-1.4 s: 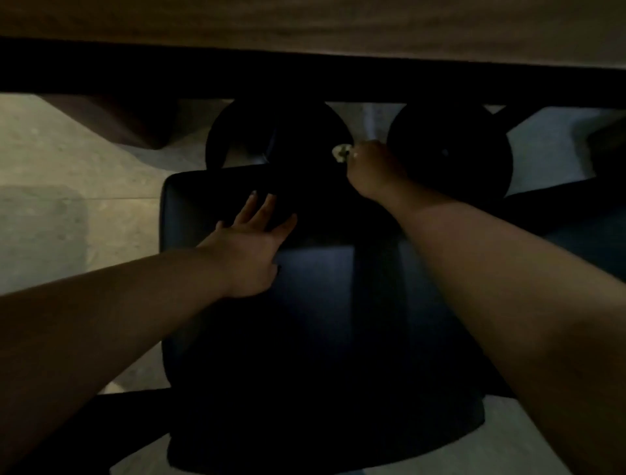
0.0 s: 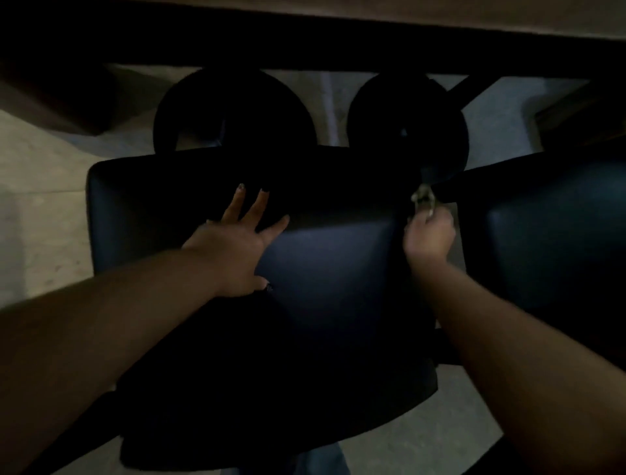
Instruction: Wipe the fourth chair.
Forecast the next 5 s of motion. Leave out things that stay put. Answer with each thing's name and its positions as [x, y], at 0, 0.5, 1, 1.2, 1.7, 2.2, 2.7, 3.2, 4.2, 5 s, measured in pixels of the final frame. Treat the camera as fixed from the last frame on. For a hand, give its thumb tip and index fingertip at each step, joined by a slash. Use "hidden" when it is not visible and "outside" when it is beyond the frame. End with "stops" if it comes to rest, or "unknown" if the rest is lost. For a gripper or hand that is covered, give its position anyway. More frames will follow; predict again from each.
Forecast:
yellow-green checkered cloth: [424, 201] [359, 184] [337, 174] [213, 196] [136, 185] [260, 227] [279, 218] [250, 226] [385, 226] [387, 254]
left hand: [271, 282]/[290, 208] [197, 284]/[218, 226] [131, 220]/[116, 167] [105, 232]/[103, 185] [94, 267]/[104, 245] [108, 265]/[121, 212] [133, 273]/[152, 206] [190, 276]/[182, 185] [190, 276]/[172, 187] [190, 279]/[173, 188]
right hand: [429, 207]/[422, 213] [342, 196]/[354, 178] [318, 181]/[343, 156] [202, 227]/[195, 190] [104, 205]/[96, 169] [241, 245]/[254, 205] [266, 242]/[269, 205] [236, 255]/[235, 210] [366, 233]/[387, 212] [366, 255]/[386, 233]

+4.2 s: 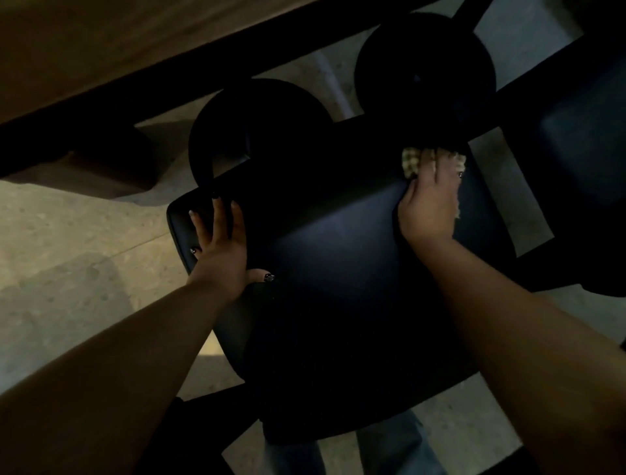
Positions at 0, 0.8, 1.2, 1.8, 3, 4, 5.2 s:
yellow-green checkered cloth: [434, 171] [444, 197] [487, 193] [382, 229] [289, 342] [346, 380] [497, 262]
left hand: [271, 273]/[233, 202] [273, 275]/[234, 202] [274, 272]/[235, 199] [241, 285]/[236, 199] [218, 303]/[235, 224] [257, 335]/[286, 242] [341, 286]/[398, 236]
right hand: [417, 184]/[432, 157] [423, 205]/[437, 178] [483, 212]/[497, 189] [378, 253]/[370, 219] [298, 361]/[278, 352] [360, 406]/[331, 406] [481, 279]/[505, 252]

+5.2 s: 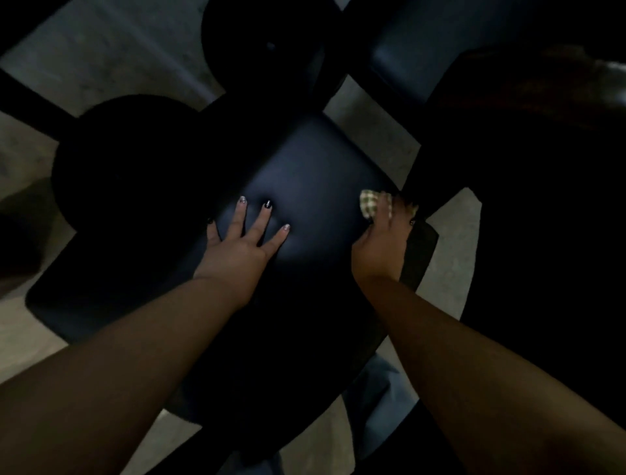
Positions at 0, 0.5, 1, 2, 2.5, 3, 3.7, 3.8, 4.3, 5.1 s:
yellow-green checkered cloth: [381, 206] [404, 284] [328, 362] [410, 235] [400, 254] [341, 271] [254, 356] [270, 307] [282, 287] [250, 250]
left hand: [251, 290]/[283, 220] [246, 294]/[285, 222] [245, 294]/[285, 221] [249, 291]/[285, 220] [248, 294]/[285, 221] [247, 288]/[285, 219] [228, 312]/[243, 225] [198, 337]/[227, 229] [193, 347]/[218, 225] [193, 331]/[177, 226]
right hand: [373, 227]/[384, 193] [381, 297]/[410, 284] [312, 365]/[325, 368] [396, 249]/[422, 221] [387, 274]/[410, 246] [326, 296]/[345, 253] [230, 365]/[273, 353] [252, 334]/[291, 297] [270, 318]/[266, 283] [247, 283]/[232, 246]

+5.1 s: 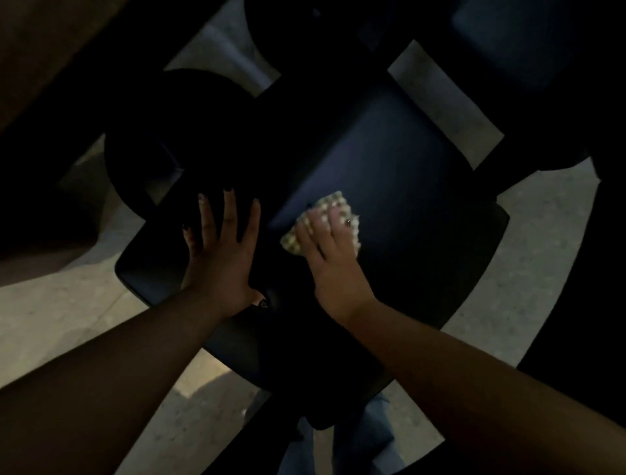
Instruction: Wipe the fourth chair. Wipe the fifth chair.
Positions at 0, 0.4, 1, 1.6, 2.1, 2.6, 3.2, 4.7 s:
yellow-green checkered cloth: [323, 225] [374, 114] [377, 84] [435, 177] [342, 231] [343, 255] [418, 330] hidden
left hand: [269, 304]/[254, 200] [269, 293]/[246, 193] [270, 295]/[245, 194] [267, 299]/[252, 195] [267, 299]/[254, 196] [262, 302]/[252, 204] [290, 415]/[252, 315] unknown
right hand: [320, 259]/[306, 221] [356, 136]/[372, 95] [367, 97]/[373, 69] [430, 211]/[431, 160] [344, 254]/[323, 236] [331, 281]/[339, 237] [461, 328]/[426, 282] unknown

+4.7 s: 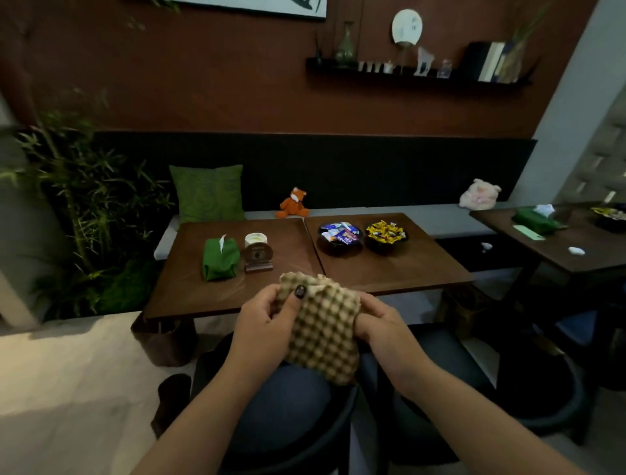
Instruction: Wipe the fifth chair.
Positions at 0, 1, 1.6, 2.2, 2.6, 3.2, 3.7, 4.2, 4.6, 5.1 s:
yellow-green checkered cloth: [319, 326] [288, 346] [236, 336] [295, 305] [296, 305] [279, 328] [378, 350] [352, 380] [358, 369] [357, 373]
left hand: [300, 289]/[308, 293] [226, 267]/[245, 284] [252, 264]/[234, 288] [270, 296]/[283, 299] [269, 299]/[286, 284] [257, 307]/[266, 309] [294, 341]/[293, 328] [336, 382]/[338, 377] [338, 374]/[340, 384] [356, 379]/[341, 367]
right hand: [347, 324]/[324, 297] [314, 307]/[335, 330] [259, 300]/[274, 308] [325, 248]/[316, 259] [319, 283]/[310, 268] [292, 308]/[302, 305] [379, 330]/[386, 335] [350, 383]/[343, 369] [351, 379]/[344, 373] [360, 383]/[351, 378]

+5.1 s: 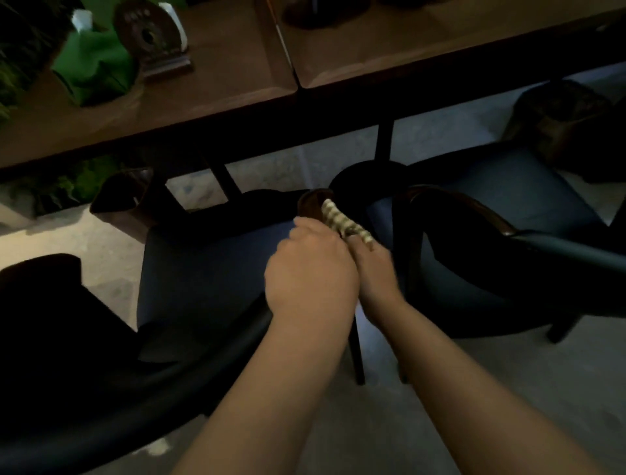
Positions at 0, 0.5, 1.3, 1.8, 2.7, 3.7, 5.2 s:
yellow-green checkered cloth: [344, 223] [342, 226] [339, 230] [340, 248] [362, 306] [358, 295] [211, 344]
left hand: [329, 232]/[299, 213] [359, 279]/[341, 248] [323, 284]/[311, 263] [320, 284]/[312, 267] [333, 290]/[332, 269] [322, 288]/[319, 272] [145, 381]/[130, 368]
right hand: [349, 239]/[332, 233] [344, 209]/[329, 208] [338, 216]/[326, 231] [332, 261]/[345, 228] [357, 308]/[348, 294] [355, 292]/[348, 305] [188, 352]/[191, 347]

